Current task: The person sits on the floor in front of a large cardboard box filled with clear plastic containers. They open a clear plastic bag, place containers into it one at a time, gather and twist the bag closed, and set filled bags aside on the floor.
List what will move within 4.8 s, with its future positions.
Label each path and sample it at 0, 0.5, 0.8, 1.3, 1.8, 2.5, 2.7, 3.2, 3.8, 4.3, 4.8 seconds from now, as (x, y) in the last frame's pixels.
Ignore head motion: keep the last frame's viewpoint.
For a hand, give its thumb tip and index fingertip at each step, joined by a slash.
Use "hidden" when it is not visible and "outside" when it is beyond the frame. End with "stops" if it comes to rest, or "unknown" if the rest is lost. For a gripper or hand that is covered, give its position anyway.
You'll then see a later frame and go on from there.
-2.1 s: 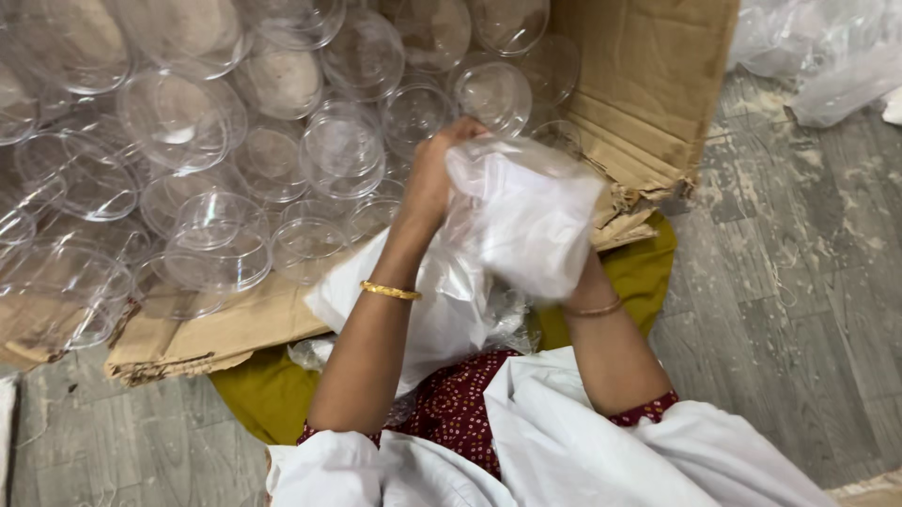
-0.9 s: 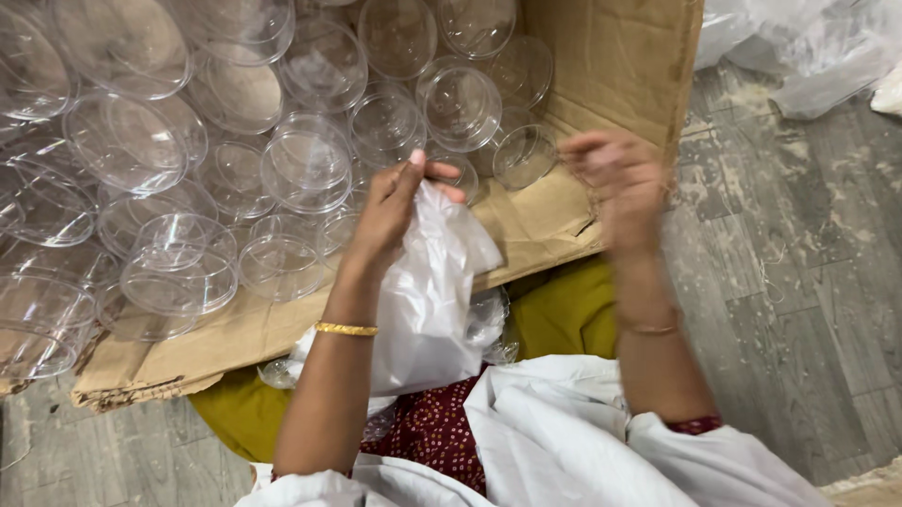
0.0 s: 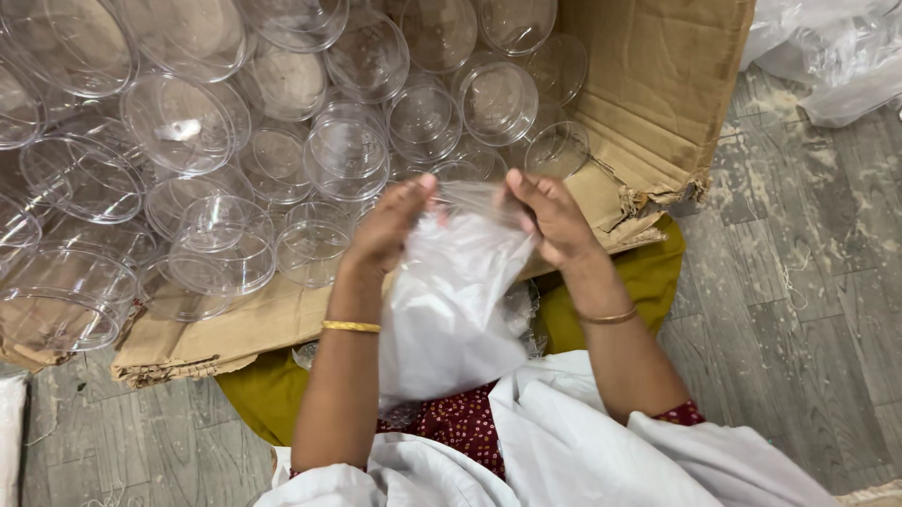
bunch of clear plastic bags: (444, 310) (391, 251) (387, 257) (394, 286) (400, 290) (436, 290) (437, 286) (437, 287) (444, 285) (428, 290) (432, 258)
clear plastic bag: (458, 268) (426, 201) (457, 180) (506, 223) (512, 220) (584, 285) (810, 165) (846, 55) hidden hidden hidden
clear round plastic container: (423, 123) (446, 142) (456, 151) (480, 197) (473, 196) (591, 299) (792, 178) hidden hidden hidden hidden
clear plastic bag: hidden hidden hidden hidden hidden hidden hidden hidden (478, 258) (491, 222) (498, 195)
left hand: (430, 177)/(438, 200) (390, 97)/(390, 100) (417, 113)/(407, 114) (430, 165)/(444, 157) (423, 173)/(435, 169) (495, 176)/(503, 180) (478, 195)/(485, 189) (478, 186)/(484, 185) (484, 174)/(481, 184) (465, 128)/(462, 138) (457, 94)/(457, 94)
right hand: (514, 178)/(502, 192) (470, 144)/(470, 139) (516, 156)/(514, 150) (529, 175)/(521, 160) (516, 161)/(512, 155) (602, 230)/(578, 226) outside/(864, 150) outside/(882, 38) (513, 188)/(510, 180) (618, 118)/(606, 133) (549, 91)/(546, 92)

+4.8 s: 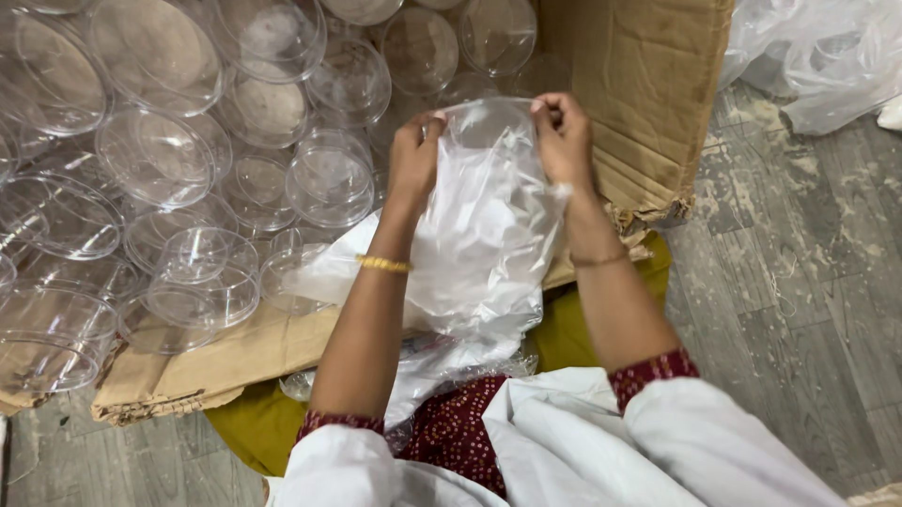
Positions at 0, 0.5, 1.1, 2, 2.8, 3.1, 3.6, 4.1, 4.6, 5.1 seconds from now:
bunch of clear plastic bags: (423, 275) (400, 321) (406, 324) (444, 292) (443, 297) (447, 288) (439, 305) (432, 309) (391, 319) (406, 321)
clear plastic bag: (486, 211) (449, 277) (459, 265) (792, 177) (832, 82) stops
clear round plastic container: (489, 134) (441, 229) (451, 210) (767, 182) (824, 64) stops
clear plastic bag: hidden hidden hidden hidden hidden (457, 268) (447, 278) (442, 275) (395, 241) (446, 247)
clear round plastic container: (330, 180) (330, 180) (330, 180) (330, 180) (330, 180) (330, 180) (330, 180) (330, 180) (385, 179) (424, 177)
left hand: (442, 111)/(443, 111) (393, 211)/(397, 212) (403, 178)/(408, 176) (478, 202)/(492, 185) (456, 210)/(474, 186) (442, 210)/(433, 162) (438, 224)/(443, 202) (418, 210)/(427, 214) (325, 182)/(307, 181) (378, 171)/(388, 159)
right hand: (534, 105)/(532, 105) (472, 191)/(469, 189) (487, 168)/(468, 169) outside/(870, 127) (468, 231)/(467, 210) (475, 222)/(473, 215) (476, 219)/(471, 207) (482, 187)/(470, 187) (428, 131)/(425, 125) (475, 139)/(476, 140)

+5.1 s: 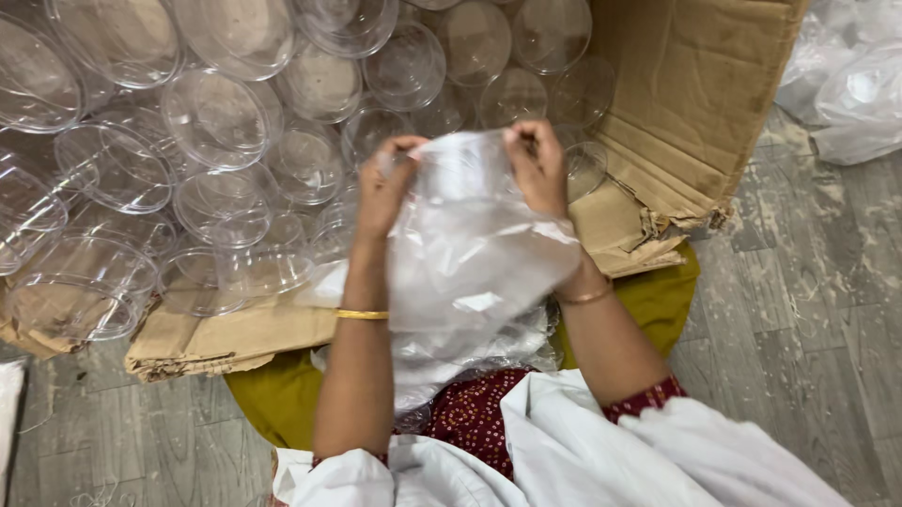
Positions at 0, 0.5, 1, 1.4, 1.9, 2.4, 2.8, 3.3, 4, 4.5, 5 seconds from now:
bunch of clear plastic bags: (423, 310) (450, 289) (466, 285) (466, 292) (468, 289) (470, 298) (469, 311) (438, 323) (433, 294) (447, 291) (498, 302)
clear plastic bag: (472, 239) (535, 176) (672, 285) (816, 171) (881, 109) (881, 109) (881, 109) (881, 109) (881, 109) (881, 109) hidden
clear round plastic container: (458, 169) (514, 181) (662, 295) (789, 168) hidden hidden hidden hidden hidden hidden hidden
clear plastic bag: hidden hidden hidden hidden hidden hidden (486, 291) (490, 306) (560, 306) (555, 330) (796, 241)
clear round plastic container: hidden hidden hidden hidden (495, 185) (495, 185) (495, 185) (495, 185) (563, 254) (575, 297) (767, 240)
left hand: (410, 159)/(421, 149) (445, 169)/(445, 172) (522, 185)/(531, 188) (491, 194)/(497, 187) (485, 171)/(506, 182) (470, 169)/(492, 172) (478, 223)/(484, 212) (432, 217)/(439, 228) (509, 222)/(510, 230) (548, 227)/(532, 234) (566, 216)/(573, 215)
right hand: (509, 136)/(509, 138) (529, 159)/(513, 158) (779, 232)/(715, 231) outside/(864, 138) (809, 137)/(792, 131) (524, 219)/(517, 197) (518, 224)/(508, 213) (577, 236)/(559, 253) (618, 225)/(610, 217) (624, 277)/(577, 271) outside/(872, 220)

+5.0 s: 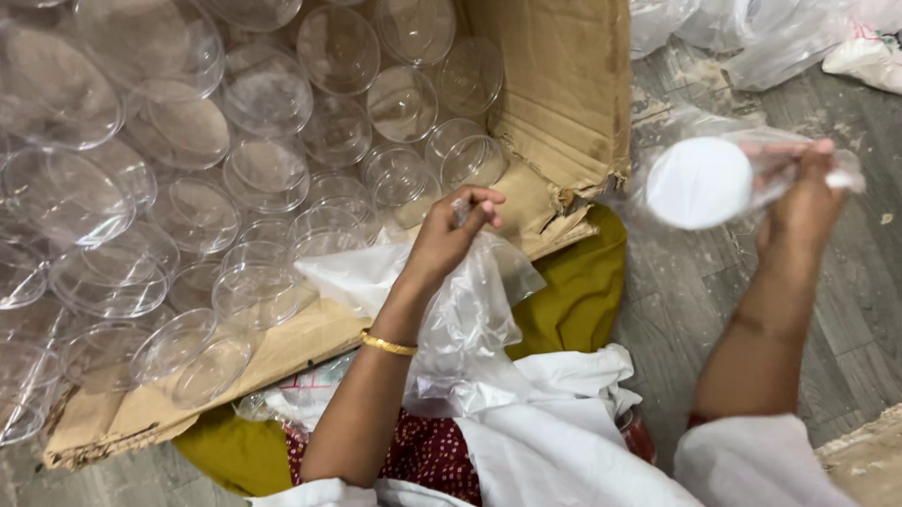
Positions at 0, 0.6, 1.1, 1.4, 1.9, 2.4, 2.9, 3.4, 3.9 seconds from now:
bunch of clear plastic bags: (444, 303) (444, 309) (433, 306) (429, 309) (387, 267) (382, 276) (387, 283) (412, 277) (390, 313)
clear plastic bag: (733, 176) (755, 32) hidden hidden hidden hidden hidden hidden hidden
clear plastic bag: hidden hidden (468, 290) (466, 292) (512, 223) (542, 225) (552, 300) (697, 190) (690, 98)
clear round plastic container: (474, 166) (474, 166) (474, 166) (474, 166) (494, 168) (511, 170) (543, 254) (688, 196) (694, 95)
left hand: (493, 203)/(501, 199) (460, 210)/(481, 213) (458, 227)/(462, 206) (445, 217)/(453, 220) (441, 151)/(426, 157) (456, 153)/(457, 149) (494, 200)/(493, 203) (544, 230)/(539, 224) (526, 268)/(530, 264)
right hand: (834, 137)/(799, 141) (724, 36)/(704, 45) (489, 217)/(483, 208) (486, 216)/(474, 207) (534, 97)/(525, 101) (559, 138)/(557, 135) (578, 234)/(543, 224) (782, 199)/(751, 184) (711, 98)/(704, 112)

